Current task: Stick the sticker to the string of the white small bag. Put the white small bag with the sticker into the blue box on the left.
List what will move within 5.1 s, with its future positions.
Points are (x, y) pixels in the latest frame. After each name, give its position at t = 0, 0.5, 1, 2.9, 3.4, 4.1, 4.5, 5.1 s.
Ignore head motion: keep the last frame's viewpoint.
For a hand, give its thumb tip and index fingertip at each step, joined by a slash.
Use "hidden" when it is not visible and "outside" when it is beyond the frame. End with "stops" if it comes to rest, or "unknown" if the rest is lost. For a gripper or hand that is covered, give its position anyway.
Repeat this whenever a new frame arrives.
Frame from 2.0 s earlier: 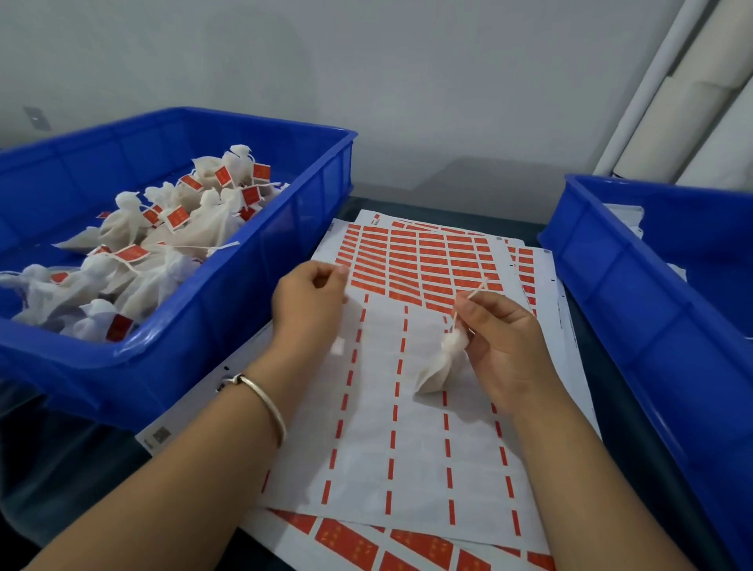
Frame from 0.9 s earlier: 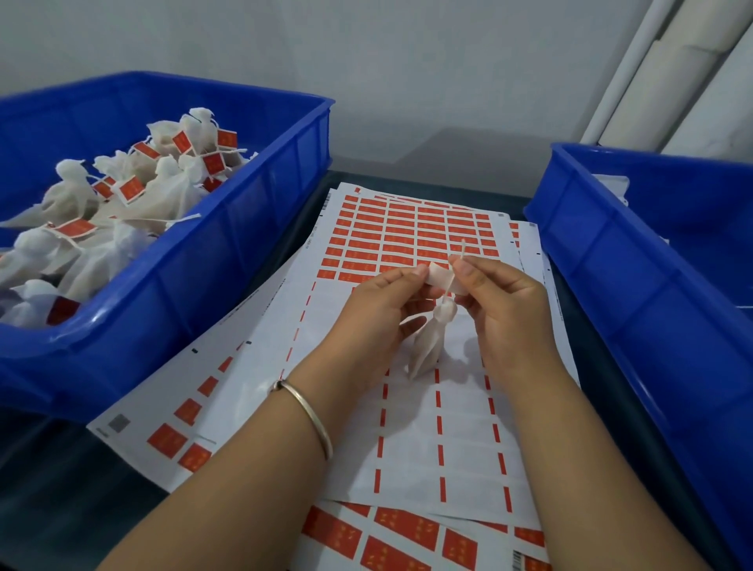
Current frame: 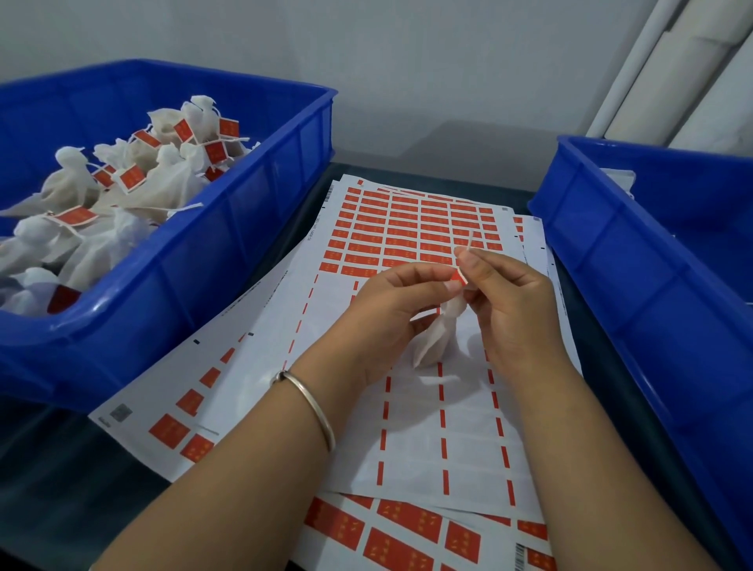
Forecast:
small white drawstring bag: hidden hidden hidden hidden hidden (658, 252) (708, 230) (476, 181)
red sticker: (458, 279) (470, 291) (464, 291) hidden hidden hidden hidden hidden
left hand: (457, 284)/(464, 276) (477, 299)/(483, 291) (470, 301)/(471, 300) unknown
right hand: (469, 251)/(457, 243) (465, 257)/(450, 247) (468, 253)/(448, 249) (441, 277)/(417, 278) (482, 194)/(483, 204) (648, 278)/(667, 280) (709, 226)/(711, 229) (472, 178)/(473, 178)

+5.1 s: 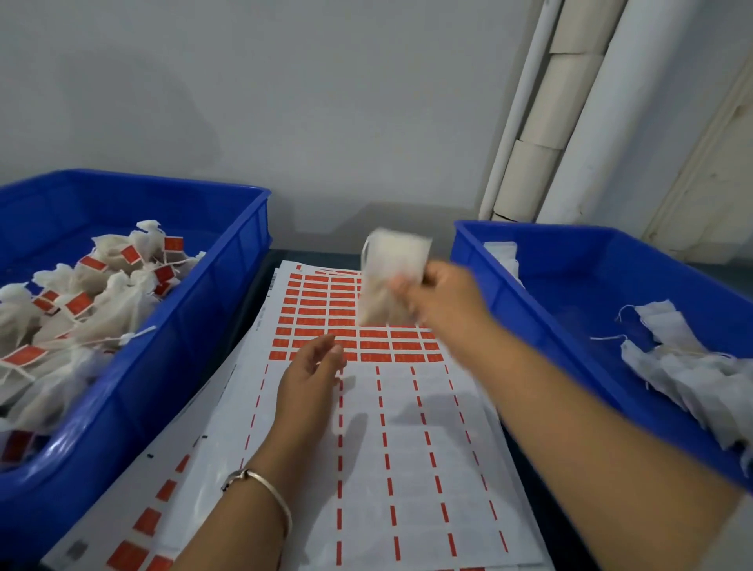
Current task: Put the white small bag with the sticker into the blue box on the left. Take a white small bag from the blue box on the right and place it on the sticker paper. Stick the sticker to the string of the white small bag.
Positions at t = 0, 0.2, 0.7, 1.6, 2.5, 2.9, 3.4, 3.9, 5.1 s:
small white drawstring bag: (391, 278) (360, 348) (384, 357) (397, 386) (406, 368) (426, 361) (392, 390) (389, 387) (401, 395)
left hand: (336, 337)/(334, 329) (347, 338)/(335, 320) (361, 349)/(371, 350) (316, 335)/(326, 337) (304, 339)/(311, 336) (385, 391)/(389, 396) (392, 376)/(398, 379) (368, 361)/(375, 368) (355, 357)/(351, 356)
right hand: (385, 281)/(386, 280) (359, 345)/(366, 339) (371, 361)/(388, 311) (385, 361)/(381, 352) (398, 358)/(385, 357) (415, 342)/(405, 331) (365, 388)/(360, 386) (363, 389)/(370, 381) (384, 374)/(376, 366)

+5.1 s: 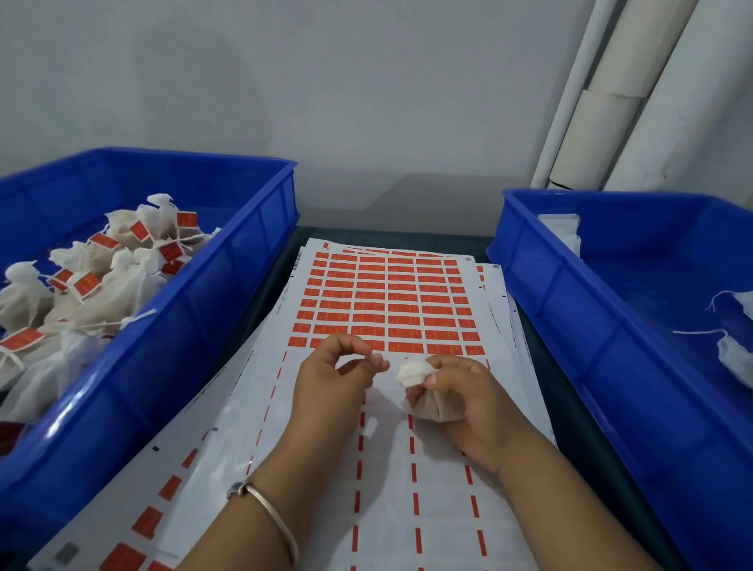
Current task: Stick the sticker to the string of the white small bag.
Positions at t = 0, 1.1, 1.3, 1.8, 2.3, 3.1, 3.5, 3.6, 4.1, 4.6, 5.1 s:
small white drawstring bag: (433, 394) (432, 390) (432, 389) (426, 384) (424, 428) (503, 395) (501, 390) (508, 393) (527, 428) (538, 428) (537, 427)
sheet of red stickers: (382, 373) (382, 373) (382, 373) (382, 373) (382, 373) (382, 373) (382, 373) (382, 373) (382, 373) (385, 395) (384, 391)
left hand: (380, 349)/(375, 347) (405, 379)/(425, 369) (422, 375)/(421, 370) (396, 355)/(396, 360) (365, 339)/(369, 342) (474, 347)/(455, 325) (482, 364)/(449, 327) (481, 364)/(448, 330) (481, 378)/(452, 345) (488, 370)/(474, 342) (483, 366)/(475, 347)
right hand: (413, 370)/(403, 362) (412, 369)/(394, 362) (412, 364)/(396, 359) (403, 368)/(405, 348) (395, 423)/(370, 388) (497, 333)/(484, 333) (504, 330)/(494, 332) (510, 334)/(505, 339) (496, 357)/(500, 348) (489, 362)/(481, 362) (487, 361)/(477, 363)

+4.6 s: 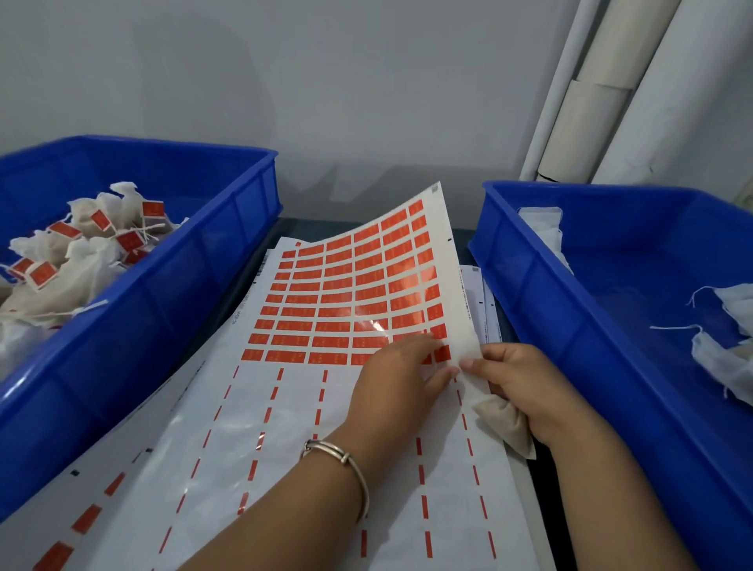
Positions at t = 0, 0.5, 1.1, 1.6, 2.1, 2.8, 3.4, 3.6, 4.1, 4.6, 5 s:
small white drawstring bag: (504, 423) (501, 422) (501, 424) (503, 423) (379, 436) (378, 424) (372, 420) (366, 422) (364, 429) (361, 419) (363, 408)
red sticker: (442, 353) (440, 353) (423, 371) (388, 326) (379, 334) (393, 359) (403, 363) (407, 367) (409, 372) (398, 356) (393, 343)
left hand: (456, 364)/(444, 336) (452, 360)/(446, 341) (420, 338)/(423, 353) (382, 317)/(392, 324) (378, 328)/(395, 337) (383, 340)/(394, 355) (395, 341)/(407, 351) (405, 347)/(414, 352) (421, 368)/(428, 355) (403, 348)/(404, 343) (393, 337)/(394, 341)
right hand: (457, 356)/(450, 356) (455, 356)/(444, 357) (459, 358)/(451, 362) (497, 324)/(486, 345) (401, 346)/(389, 342) (419, 339)/(408, 328) (419, 336)/(416, 328) (420, 335)/(414, 330) (420, 339)/(410, 330) (397, 353)/(419, 297) (395, 345)/(417, 307)

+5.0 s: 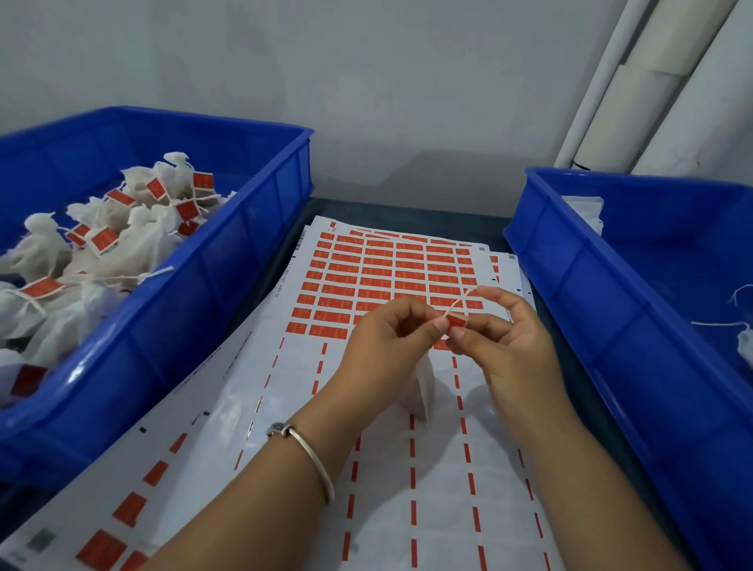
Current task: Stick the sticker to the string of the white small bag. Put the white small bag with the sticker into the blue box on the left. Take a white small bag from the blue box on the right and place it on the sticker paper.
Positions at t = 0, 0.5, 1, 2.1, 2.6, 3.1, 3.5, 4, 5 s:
small white drawstring bag: (418, 384) (393, 343) (44, 166) (32, 256) stops
small white drawstring bag: hidden hidden hidden hidden hidden (679, 298) (660, 180) (439, 337) (428, 371)
red sticker: (455, 321) (416, 280) outside outside stops
left hand: (446, 317)/(448, 321) (400, 272)/(404, 280) outside (486, 394)/(458, 337) (498, 388)/(464, 327) (493, 386)/(463, 330) (485, 380)/(460, 334) (403, 291)/(415, 282) (407, 315)/(414, 310)
right hand: (450, 324)/(471, 288) (437, 333)/(437, 308) (435, 336)/(422, 333) (589, 182)/(569, 170) (639, 354)/(628, 342) (696, 291)/(668, 293) (668, 161)/(632, 153) (444, 305)/(413, 303) (426, 319)/(395, 320)

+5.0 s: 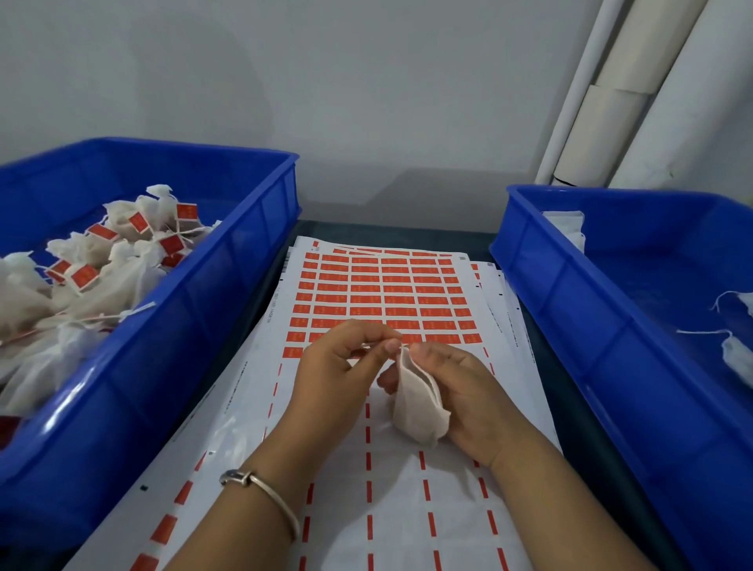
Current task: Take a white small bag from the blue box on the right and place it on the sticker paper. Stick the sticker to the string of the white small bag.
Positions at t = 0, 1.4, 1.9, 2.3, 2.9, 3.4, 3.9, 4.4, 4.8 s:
small white drawstring bag: (419, 399) (411, 381) (449, 356) (435, 354) (415, 380) (415, 374) (417, 370) (429, 360) (416, 363)
left hand: (395, 342)/(402, 337) (323, 311)/(329, 310) (380, 345)/(378, 350) (417, 366)/(424, 365) (411, 356)/(413, 360) (401, 341)/(404, 350) (399, 343)/(407, 356) (430, 375)/(417, 349) (396, 346)/(388, 341)
right hand: (414, 346)/(384, 347) (396, 379)/(378, 384) (429, 337)/(422, 311) (403, 354)/(404, 339) (388, 380)/(377, 378) (389, 374)/(406, 359) (397, 363)/(403, 347) (414, 344)/(418, 341) (401, 349)/(397, 364)

